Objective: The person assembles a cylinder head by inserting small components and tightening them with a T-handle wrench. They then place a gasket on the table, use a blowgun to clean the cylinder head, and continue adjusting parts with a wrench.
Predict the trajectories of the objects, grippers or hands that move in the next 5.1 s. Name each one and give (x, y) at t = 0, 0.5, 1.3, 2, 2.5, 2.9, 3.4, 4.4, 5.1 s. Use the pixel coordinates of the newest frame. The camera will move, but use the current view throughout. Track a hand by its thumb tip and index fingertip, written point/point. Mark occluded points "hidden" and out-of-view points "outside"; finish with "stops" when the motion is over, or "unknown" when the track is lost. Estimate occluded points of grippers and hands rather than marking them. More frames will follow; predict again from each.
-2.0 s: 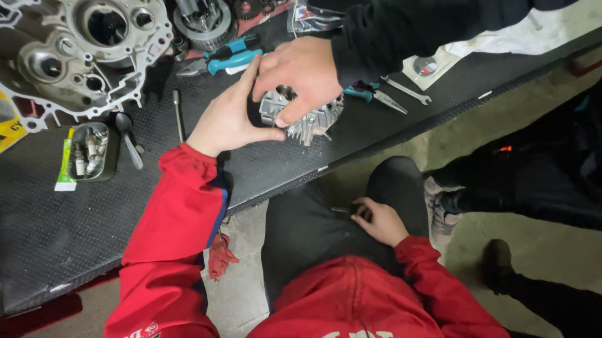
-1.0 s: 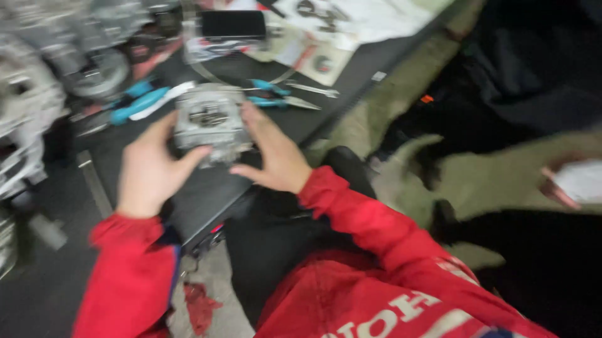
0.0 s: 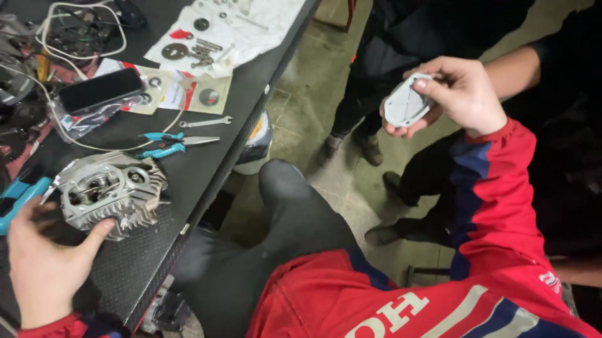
gray metal cover plate: (409, 100) (280, 209) (270, 215) (272, 214) (271, 214) (271, 215) (273, 216) (272, 216) (247, 234)
finned aluminum cylinder head: (111, 193) (124, 193) stops
left hand: (107, 224)/(41, 211) (300, 232)/(261, 203) (280, 230)/(249, 208) (282, 230)/(250, 208) (282, 229)/(249, 209) (270, 230)/(251, 212) (259, 230)/(251, 215) (256, 231)/(247, 214) (227, 251)/(222, 236)
right hand: (420, 82)/(414, 73) (294, 192)/(292, 188) (288, 195)/(275, 192) (289, 193)/(276, 191) (289, 192)/(278, 190) (289, 192)/(278, 190) (288, 192)/(277, 191) (288, 193)/(277, 191) (283, 197)/(269, 196)

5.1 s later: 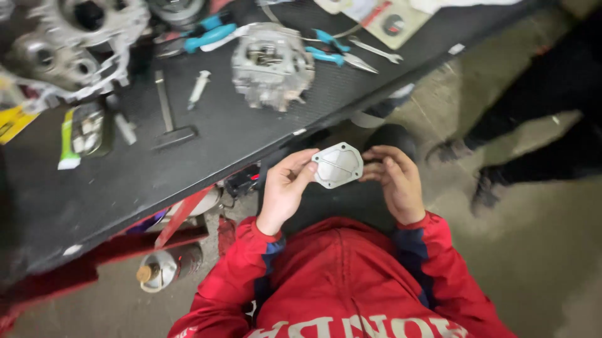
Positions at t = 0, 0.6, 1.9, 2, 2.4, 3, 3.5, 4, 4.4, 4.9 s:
gray metal cover plate: (337, 165) (137, 173) (120, 174) stops
left hand: (311, 166)/(315, 152) (111, 175)/(118, 167) (127, 193)/(107, 160) (127, 194)/(104, 158) (128, 194)/(102, 158) (128, 196)/(90, 151) (127, 196)/(93, 151) (126, 195)/(93, 152) stops
right hand: (388, 160)/(374, 150) (337, 182)/(336, 173) stops

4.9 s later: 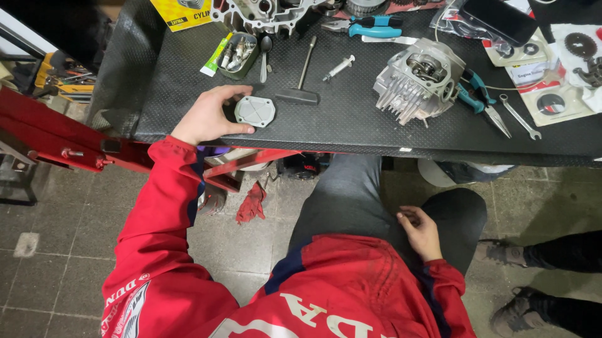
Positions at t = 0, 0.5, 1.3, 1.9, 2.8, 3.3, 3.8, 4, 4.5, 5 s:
orange oil can with long spout: hidden hidden outside (180, 250) (358, 210) (358, 162) (361, 159) stops
left hand: (251, 132)/(249, 89) (251, 131)/(249, 90) (235, 149)/(219, 126) (75, 271)/(149, 250) (370, 209)/(380, 152) (393, 146)/(394, 122) (395, 143)/(399, 123) (393, 142)/(392, 125) (390, 139)/(392, 122) (395, 140)/(397, 124)
right hand: (400, 217)/(401, 209) (400, 216)/(401, 209) (403, 212)/(404, 205) (227, 257)/(196, 205) (377, 177)/(387, 148) (398, 198)/(407, 191) (389, 199)/(395, 192) stops

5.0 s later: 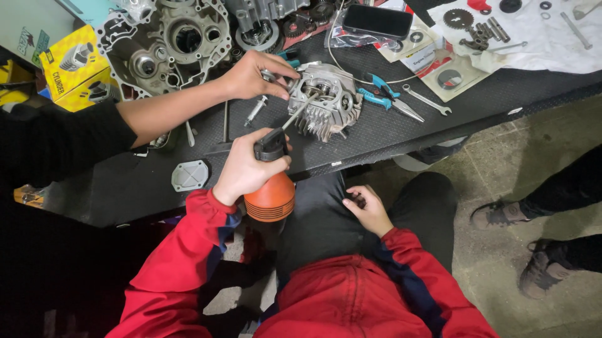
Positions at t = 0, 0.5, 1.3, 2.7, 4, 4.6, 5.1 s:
orange oil can with long spout: (270, 185) (276, 176) (264, 182) (263, 173) (250, 174) (238, 151) (237, 94)
left hand: (287, 161)/(287, 146) (294, 151)/(293, 132) (282, 157)/(289, 135) (285, 150)/(290, 134) (268, 149)/(270, 136) (247, 125)/(235, 104) (232, 68)/(223, 57)

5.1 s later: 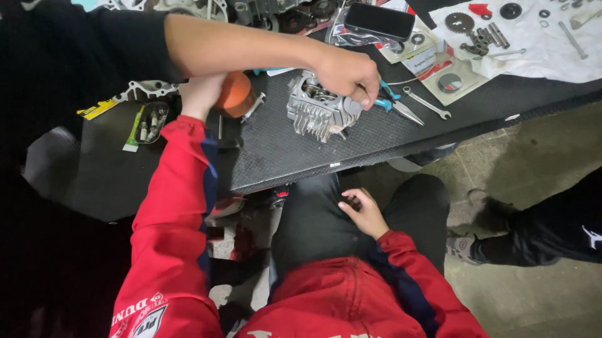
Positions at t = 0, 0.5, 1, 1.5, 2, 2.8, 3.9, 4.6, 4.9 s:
orange oil can with long spout: (233, 92) (238, 89) (247, 88) (229, 75) (225, 81) stops
round metal valve cap: (353, 105) (347, 101) (341, 97) (342, 92) (288, 105) (348, 105) (335, 100) stops
left hand: (228, 66)/(219, 54) (229, 54)/(212, 40) (236, 60)/(222, 42) (235, 57)/(197, 33) (277, 121)/(265, 108) (282, 104)/(263, 89) (276, 83)/(275, 75) (280, 89)/(279, 78) (279, 89)/(279, 78)
right hand: (341, 205)/(344, 196) (337, 113)/(358, 98) (340, 110)/(349, 89) (335, 107)/(350, 75) (292, 121)/(299, 94) (344, 119)/(353, 93) (329, 113)/(341, 92) (330, 116)/(331, 91) (327, 107)/(343, 103)

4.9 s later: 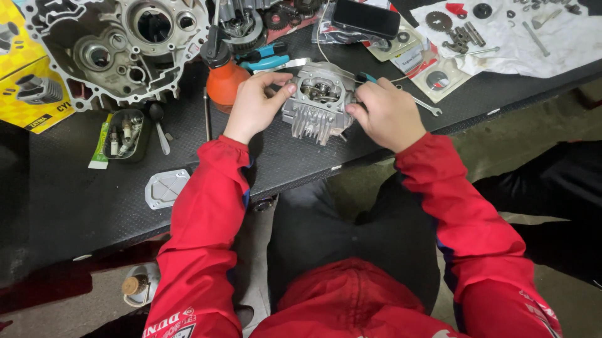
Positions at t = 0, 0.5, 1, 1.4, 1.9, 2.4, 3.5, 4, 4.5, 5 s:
right hand: (347, 109)/(362, 104) (346, 110)/(364, 120) (355, 102)/(362, 101) (345, 112)/(354, 98) (343, 113)/(351, 95) (341, 100)/(358, 107) (339, 102)/(351, 102) (338, 113)/(346, 96) stops

